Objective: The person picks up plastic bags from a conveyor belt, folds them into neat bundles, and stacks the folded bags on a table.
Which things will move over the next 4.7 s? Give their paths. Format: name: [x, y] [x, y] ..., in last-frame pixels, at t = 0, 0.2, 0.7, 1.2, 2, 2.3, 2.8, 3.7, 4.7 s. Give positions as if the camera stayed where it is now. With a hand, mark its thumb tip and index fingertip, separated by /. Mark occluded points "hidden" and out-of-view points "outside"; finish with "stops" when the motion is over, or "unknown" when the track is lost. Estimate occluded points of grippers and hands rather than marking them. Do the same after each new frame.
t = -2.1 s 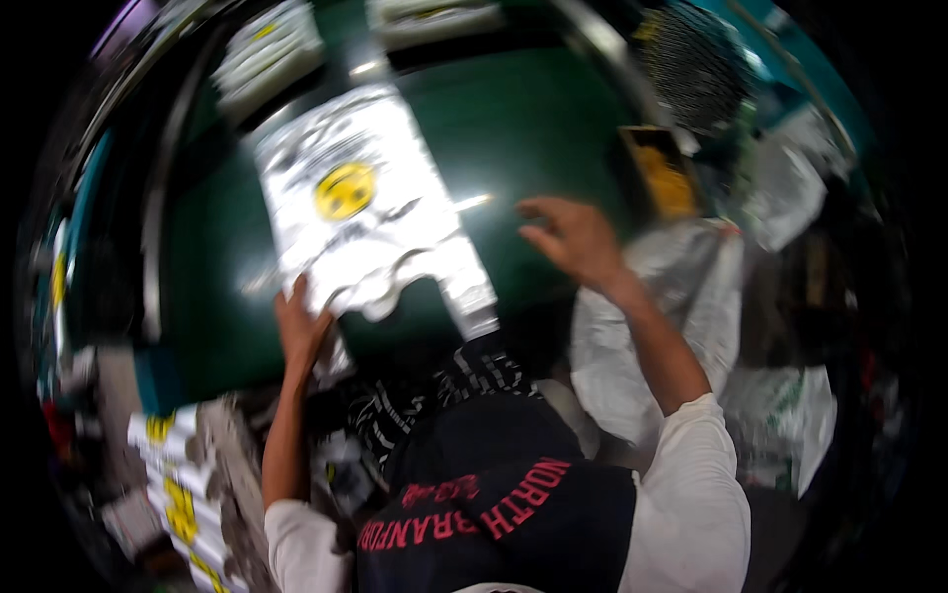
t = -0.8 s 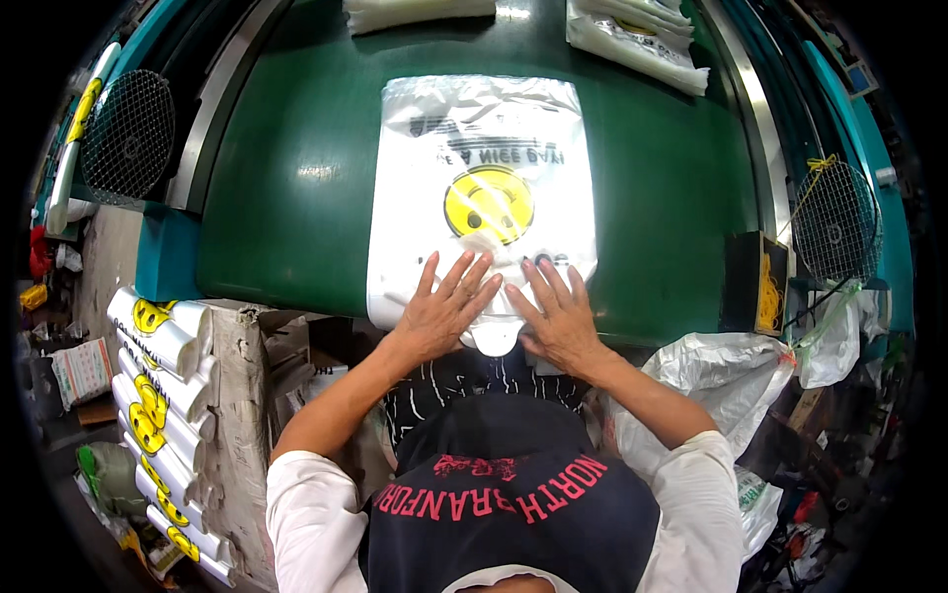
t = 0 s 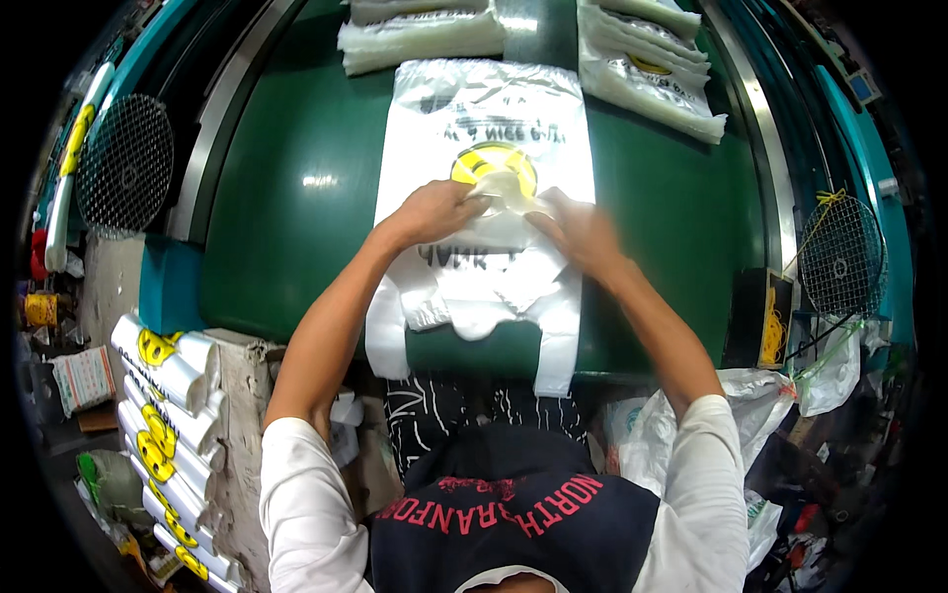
white smiley plastic bag bundle: [489, 175] [495, 174] [489, 188] [489, 272] [493, 273] [498, 264] [547, 297] [462, 416] [160, 431]
white smiley plastic bag bundle: hidden hidden hidden [479, 183] [479, 183] [479, 183] [479, 183] [479, 183] [488, 200]
left hand: [486, 205]/[465, 210] [456, 169]/[449, 159] [498, 241]/[517, 223] [501, 317]/[489, 268] [444, 273]/[430, 241] [476, 265]/[466, 224] [535, 310]/[512, 301] [433, 440]/[412, 408] [427, 253]/[411, 218]
right hand: [532, 221]/[548, 210] [533, 205]/[540, 201] [578, 195]/[594, 208] [588, 265]/[577, 247] [536, 254]/[567, 251] [560, 214]/[568, 212] [769, 306]/[773, 305] [698, 364]/[663, 374] [509, 289]/[507, 249]

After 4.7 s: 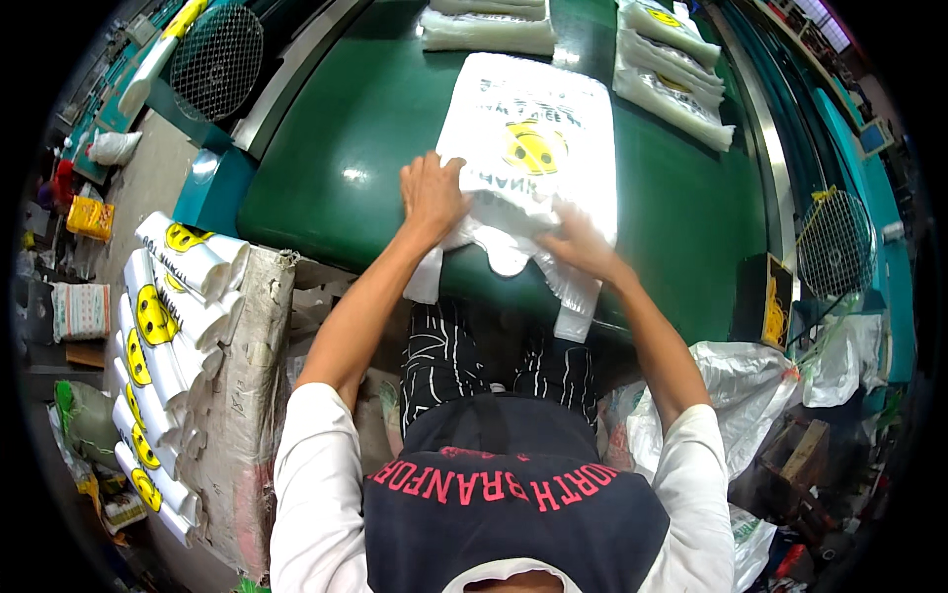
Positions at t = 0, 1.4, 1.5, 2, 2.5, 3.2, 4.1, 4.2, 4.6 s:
white smiley plastic bag bundle: [530, 160] [531, 180] [534, 183] [543, 228] [546, 246] [549, 238] [660, 286] [663, 310] [349, 307]
left hand: [472, 194]/[463, 162] [523, 286]/[539, 229] [515, 261]/[520, 223] [563, 307]/[581, 254] [539, 307]/[563, 263] [537, 233]/[528, 197] [641, 318]/[643, 297] [637, 358]/[644, 331] [325, 328]/[325, 312]
right hand: [541, 235]/[543, 200] [580, 265]/[574, 239] [581, 235]/[588, 231] [627, 186]/[630, 195] [609, 275]/[616, 252] [657, 221]/[658, 223] [676, 308]/[675, 279] [689, 299]/[667, 259] [563, 330]/[530, 268]

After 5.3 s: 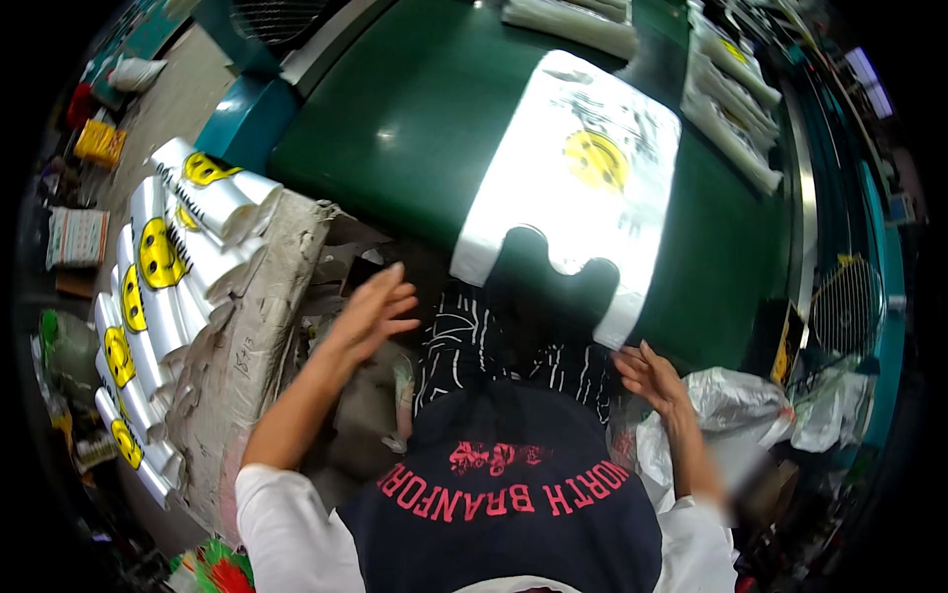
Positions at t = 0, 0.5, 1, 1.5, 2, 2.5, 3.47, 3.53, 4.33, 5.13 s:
white smiley plastic bag bundle: [591, 166] [586, 177] [584, 178] [587, 156] [594, 225] [590, 246] [605, 266] [612, 267] [704, 312] [136, 331]
left hand: [383, 262]/[389, 268] [459, 255]/[449, 240] [543, 273]/[577, 224] [577, 177]/[580, 159] [599, 309]/[623, 255] [570, 304]/[598, 263] [583, 257]/[555, 236] [592, 269]/[569, 252] [690, 335]/[685, 329] [105, 303]/[91, 308]
right hand: [642, 340]/[623, 351] [626, 340]/[632, 324] [609, 250]/[604, 226] [613, 186]/[618, 205] [666, 184]/[664, 182] [621, 286]/[640, 262] [776, 342]/[779, 345] [775, 342]/[777, 344] [725, 322]/[723, 300] [680, 165]/[706, 129]

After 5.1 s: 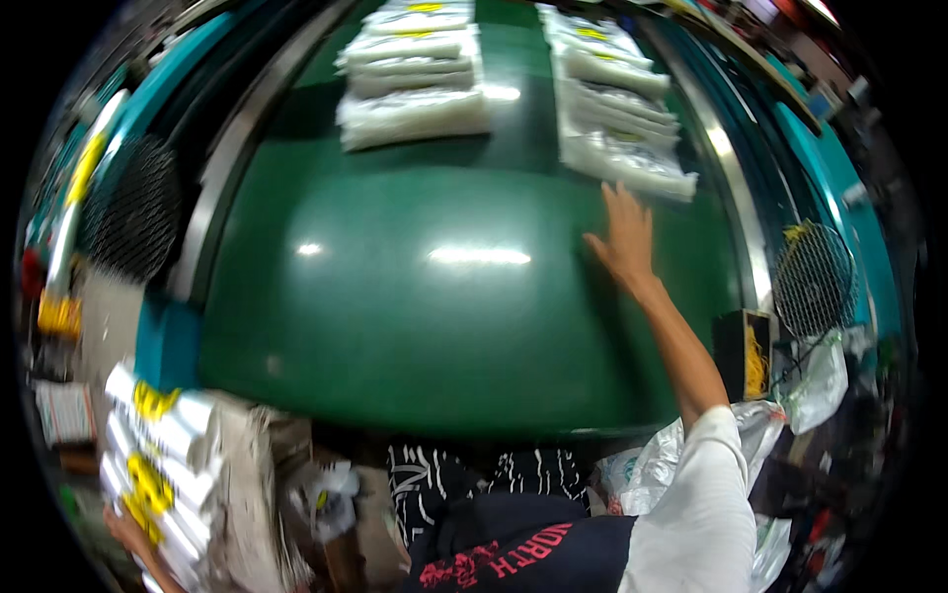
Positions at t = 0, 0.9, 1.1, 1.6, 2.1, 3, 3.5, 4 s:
white smiley plastic bag bundle: hidden hidden hidden [662, 441] [519, 283] [525, 322] [525, 330] [516, 293]
white smiley plastic bag bundle: [628, 160] [560, 333] [561, 346] hidden hidden hidden hidden hidden
left hand: [116, 498]/[104, 501] [446, 413]/[437, 348] [450, 425]/[462, 367] [358, 249]/[374, 182] [432, 332]/[419, 310] [447, 426]/[442, 394] [513, 379]/[499, 334] [485, 328]/[474, 307]
right hand: [590, 236]/[607, 186] [609, 458]/[589, 401] [614, 422]/[606, 393] [759, 279]/[751, 243] [581, 361]/[593, 320] [605, 392]/[604, 352] [559, 364]/[548, 369] [564, 312]/[579, 318]

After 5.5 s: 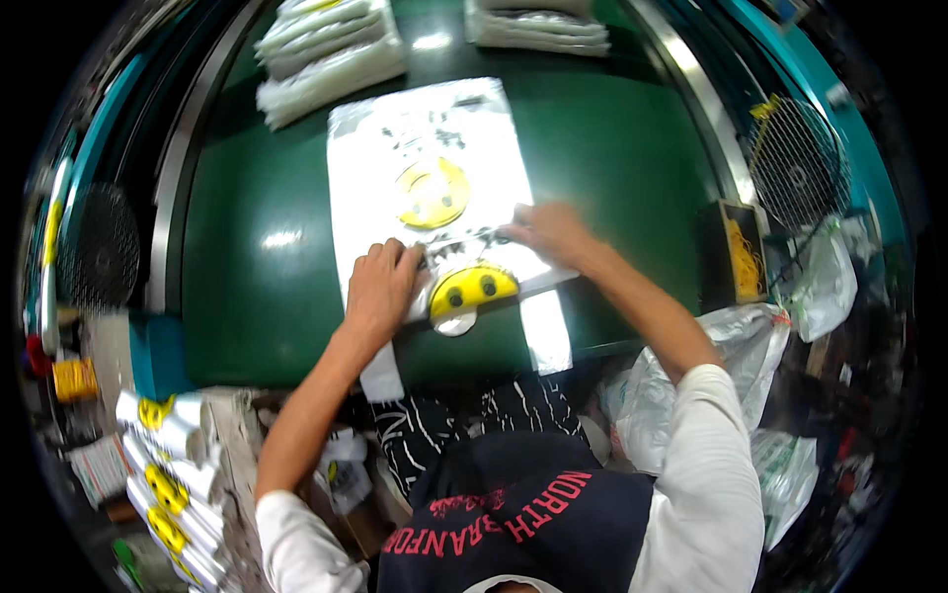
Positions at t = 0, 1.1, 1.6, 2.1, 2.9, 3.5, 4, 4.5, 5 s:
white smiley plastic bag bundle: [471, 276] [611, 312] [328, 455] [165, 471] stops
white smiley plastic bag bundle: [432, 193] [432, 193] [432, 193] [417, 202] [444, 241] [432, 239] [455, 241] [464, 298] [455, 291]
left hand: [421, 280]/[415, 254] [586, 361]/[571, 341] [331, 455]/[330, 436] [183, 412]/[151, 402] [413, 341]/[411, 318] [457, 330]/[453, 297] [482, 306]/[497, 261] [479, 347]/[484, 322] [414, 301]/[404, 267]
right hand: [503, 231]/[523, 228] [620, 325]/[609, 301] [523, 406]/[466, 360] [455, 304]/[458, 279] [589, 316]/[572, 298] [517, 312]/[510, 283] [536, 209]/[554, 219] [558, 275]/[547, 254] [513, 283]/[520, 255]

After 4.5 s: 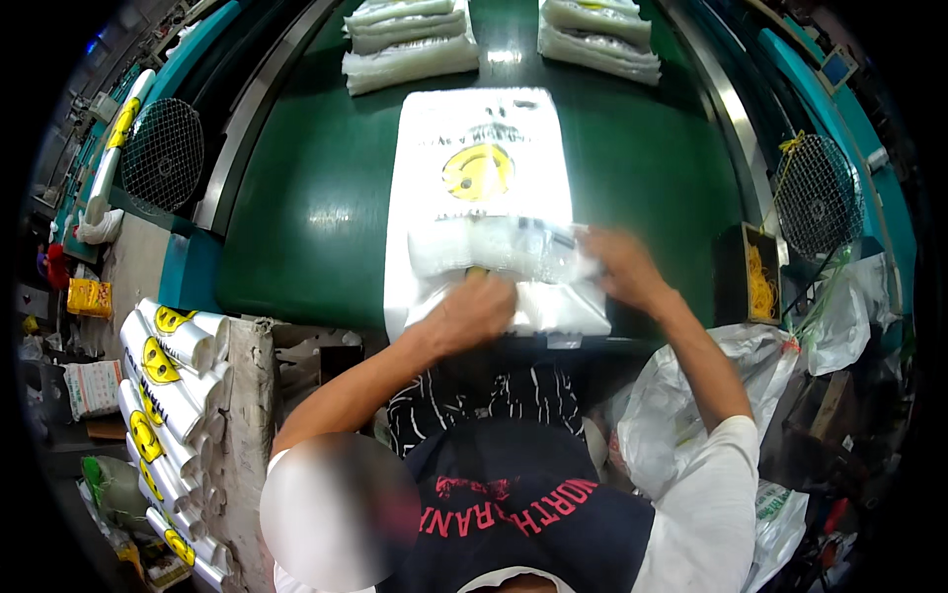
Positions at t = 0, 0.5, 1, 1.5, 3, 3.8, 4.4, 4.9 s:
white smiley plastic bag bundle: [504, 274] [498, 265] [501, 262] [582, 278] [151, 407] stops
white smiley plastic bag bundle: [478, 172] [478, 172] [478, 172] [478, 172] [486, 191] [495, 204] [512, 247] [504, 271]
left hand: [507, 322]/[517, 300] [458, 264]/[456, 233] [496, 263]/[471, 246] [573, 288]/[556, 277] [401, 325]/[423, 283] [491, 285]/[494, 269] [543, 332]/[554, 276] [505, 319]/[514, 265]
right hand: [593, 273]/[587, 252] [552, 267]/[562, 245] [744, 244]/[748, 246] [766, 262]/[771, 260] [601, 304]/[582, 292] [539, 285]/[540, 261] [569, 181]/[574, 176] [551, 308]/[552, 262]

